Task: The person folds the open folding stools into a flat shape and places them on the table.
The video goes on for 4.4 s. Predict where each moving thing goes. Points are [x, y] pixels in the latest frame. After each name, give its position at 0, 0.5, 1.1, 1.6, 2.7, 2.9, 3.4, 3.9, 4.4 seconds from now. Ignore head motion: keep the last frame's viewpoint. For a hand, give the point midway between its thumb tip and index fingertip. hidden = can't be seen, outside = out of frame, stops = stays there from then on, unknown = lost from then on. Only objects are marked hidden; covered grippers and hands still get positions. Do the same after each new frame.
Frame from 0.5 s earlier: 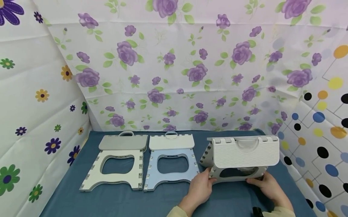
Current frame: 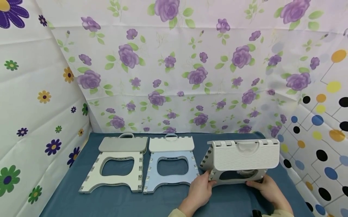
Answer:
gray and white folding stool: [241, 162] [242, 162] [244, 161] [243, 162] [247, 161] [247, 160] [232, 150] [230, 152] [228, 156]
left hand: [213, 178] [212, 177] [210, 174] [208, 168] [212, 172] [212, 170] [211, 169] [210, 169] [212, 173]
right hand: [244, 173] [244, 175] [246, 172] [246, 170] [248, 170] [248, 169] [250, 168] [253, 166] [253, 167]

